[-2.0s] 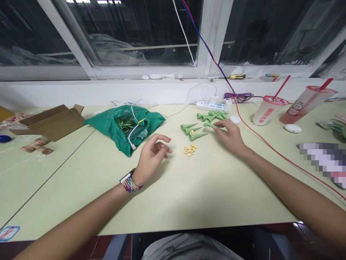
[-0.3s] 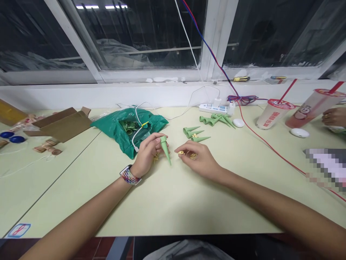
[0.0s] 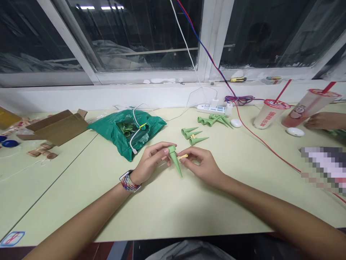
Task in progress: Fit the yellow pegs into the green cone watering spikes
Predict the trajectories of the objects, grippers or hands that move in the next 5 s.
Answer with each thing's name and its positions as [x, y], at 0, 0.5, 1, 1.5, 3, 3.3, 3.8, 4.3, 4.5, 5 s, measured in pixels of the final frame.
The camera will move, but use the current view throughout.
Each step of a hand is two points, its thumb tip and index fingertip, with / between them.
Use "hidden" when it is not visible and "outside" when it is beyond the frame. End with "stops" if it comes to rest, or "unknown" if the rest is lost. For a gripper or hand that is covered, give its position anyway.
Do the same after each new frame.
green cone watering spike: [175, 159] [179, 162] [180, 161] [179, 164] [175, 159] [168, 157] [173, 155] [178, 145] [179, 153] [180, 162]
yellow T-shaped valve peg: [183, 156] [185, 156] [186, 153] [183, 156] [182, 158] [174, 157] [179, 153] [185, 145] [185, 151] [186, 160]
small yellow pin peg: hidden hidden hidden hidden hidden hidden hidden [198, 150] [196, 152] [196, 160]
left hand: [170, 150]/[177, 147] [174, 154]/[180, 151] [178, 160]/[179, 151] [178, 160]/[182, 153] [178, 158]/[181, 147] [169, 153]/[175, 149] [183, 154]/[178, 149] [188, 147]/[185, 136] [188, 152]/[185, 144] [189, 160]/[185, 155]
right hand: [182, 159]/[178, 157] [184, 159]/[183, 158] [184, 157]/[186, 153] [185, 156]/[184, 157] [182, 159]/[183, 158] [201, 149]/[199, 152] [197, 161]/[194, 164] [199, 155]/[199, 152] [197, 152]/[198, 151] [197, 163]/[197, 162]

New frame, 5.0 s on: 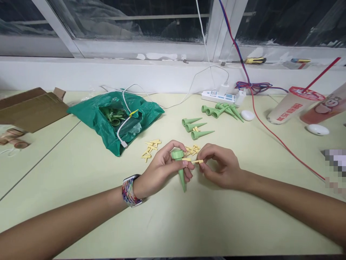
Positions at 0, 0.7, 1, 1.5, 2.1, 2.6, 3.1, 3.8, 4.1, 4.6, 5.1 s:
green cone watering spike: [179, 163] [182, 163] [179, 164] [180, 168] [183, 170] [184, 170] [184, 169] [181, 169] stops
yellow T-shaped valve peg: [187, 160] [190, 161] [190, 158] [189, 162] [191, 164] [191, 164] [191, 164] [189, 165] stops
small yellow pin peg: [199, 162] [195, 161] [192, 159] [193, 162] [196, 163] [196, 163] [195, 163] [194, 165] [192, 167] stops
left hand: [190, 162]/[185, 154] [193, 164]/[190, 155] [190, 156]/[188, 152] [186, 154]/[189, 155] [187, 160]/[189, 156] [187, 162]/[190, 158] [188, 163]/[189, 157] [191, 168]/[189, 159] stops
right hand: [200, 165]/[200, 164] [196, 164]/[196, 167] [196, 166]/[193, 160] [194, 167]/[195, 166] [196, 168]/[195, 164] [197, 166]/[196, 164] [197, 168]/[195, 167] [192, 171]/[194, 170] [194, 166]/[197, 177] [192, 167]/[195, 185] [194, 166]/[199, 181]

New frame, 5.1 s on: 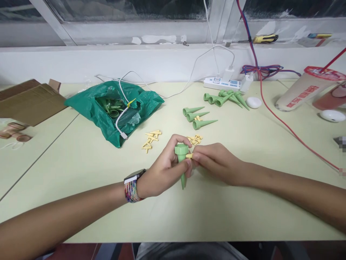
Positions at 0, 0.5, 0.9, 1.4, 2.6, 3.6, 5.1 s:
green cone watering spike: [182, 158] [183, 160] [184, 160] [185, 160] [191, 163] [191, 157] [202, 109]
yellow T-shaped valve peg: [189, 156] [189, 159] [189, 157] [191, 158] [197, 161] [197, 153] [203, 108]
small yellow pin peg: [192, 156] [192, 159] [192, 157] [194, 158] [202, 162] [201, 152] hidden
left hand: [191, 159]/[190, 149] [193, 162]/[191, 152] [193, 160]/[192, 151] [194, 159]/[193, 151] [201, 163]/[199, 153] [202, 157]/[199, 146] [193, 147]/[195, 140]
right hand: [195, 155]/[201, 171] [194, 157]/[201, 175] [194, 155]/[199, 171] [197, 162]/[199, 166] [202, 167]/[205, 173] [201, 156]/[201, 166] [205, 107]/[201, 109]

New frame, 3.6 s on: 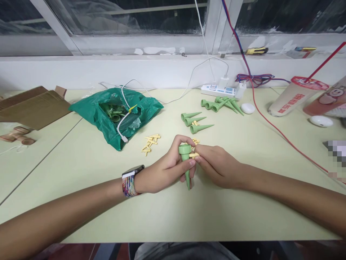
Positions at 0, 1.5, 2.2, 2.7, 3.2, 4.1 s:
green cone watering spike: [185, 158] [199, 115] stops
yellow T-shaped valve peg: [193, 155] [200, 114] hidden hidden hidden hidden
green cone watering spike: [218, 106] [218, 106] [218, 106] [218, 106] [217, 109] [165, 121]
left hand: [197, 159]/[195, 149] [189, 149]/[192, 143] [157, 148]/[163, 137] [165, 141]/[172, 137] [165, 120]/[173, 126] [172, 125]/[177, 116]
right hand: [197, 159]/[197, 168] [202, 113]/[198, 115] [226, 113]/[220, 109] [228, 112]/[225, 103] [223, 113]/[218, 109] [175, 133]/[177, 131]

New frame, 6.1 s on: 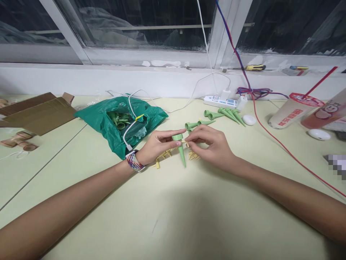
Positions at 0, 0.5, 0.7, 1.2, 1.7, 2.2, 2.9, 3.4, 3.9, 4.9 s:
green cone watering spike: [180, 147] [180, 145] [181, 146] [180, 149] [180, 150] [180, 150] [174, 146] [168, 143] [177, 151] [180, 146]
yellow T-shaped valve peg: [186, 142] [186, 139] [186, 139] [185, 143] [184, 144] [184, 145] [181, 141] [174, 137] [188, 146] [189, 145]
left hand: [184, 144]/[186, 131] [183, 142]/[185, 129] [184, 143]/[186, 130] [183, 145]/[186, 132] [183, 146]/[185, 134] [183, 145]/[186, 134] [180, 140]/[183, 130] [175, 136]/[173, 135] [189, 145]/[186, 144] [195, 149]/[189, 141]
right hand: [191, 142]/[186, 143] [187, 143]/[189, 136] [188, 141]/[189, 139] [187, 144]/[189, 145] [188, 145]/[186, 147] [189, 145]/[185, 150] [205, 155]/[202, 159] [199, 148]/[200, 148] [197, 148]/[195, 148] [202, 147]/[197, 145]

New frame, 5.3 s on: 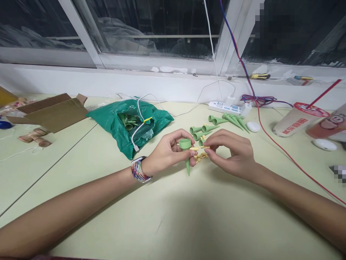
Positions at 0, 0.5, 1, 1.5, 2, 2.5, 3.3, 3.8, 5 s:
green cone watering spike: [186, 150] [188, 152] [188, 151] [188, 151] [189, 154] [191, 155] [190, 153] [190, 153] [192, 158]
yellow T-shaped valve peg: [195, 149] [197, 153] [197, 151] [198, 154] [199, 156] [201, 158] [200, 155] stops
small yellow pin peg: [205, 147] [203, 153] [201, 151] [202, 153] [203, 156] [204, 158] [202, 155] hidden hidden
left hand: [200, 152]/[194, 145] [204, 157]/[197, 148] [203, 155]/[196, 148] [204, 157]/[197, 150] [206, 162]/[198, 153] [208, 165]/[199, 153] [201, 162]/[198, 155] [201, 161]/[199, 153] [208, 161]/[199, 152]
right hand: [208, 149]/[205, 148] [202, 156]/[200, 155] [202, 155]/[199, 154] [204, 156]/[205, 153] [203, 159]/[204, 156] [206, 154]/[208, 161] [201, 153]/[209, 162] [199, 150]/[210, 164] [201, 155]/[203, 166]

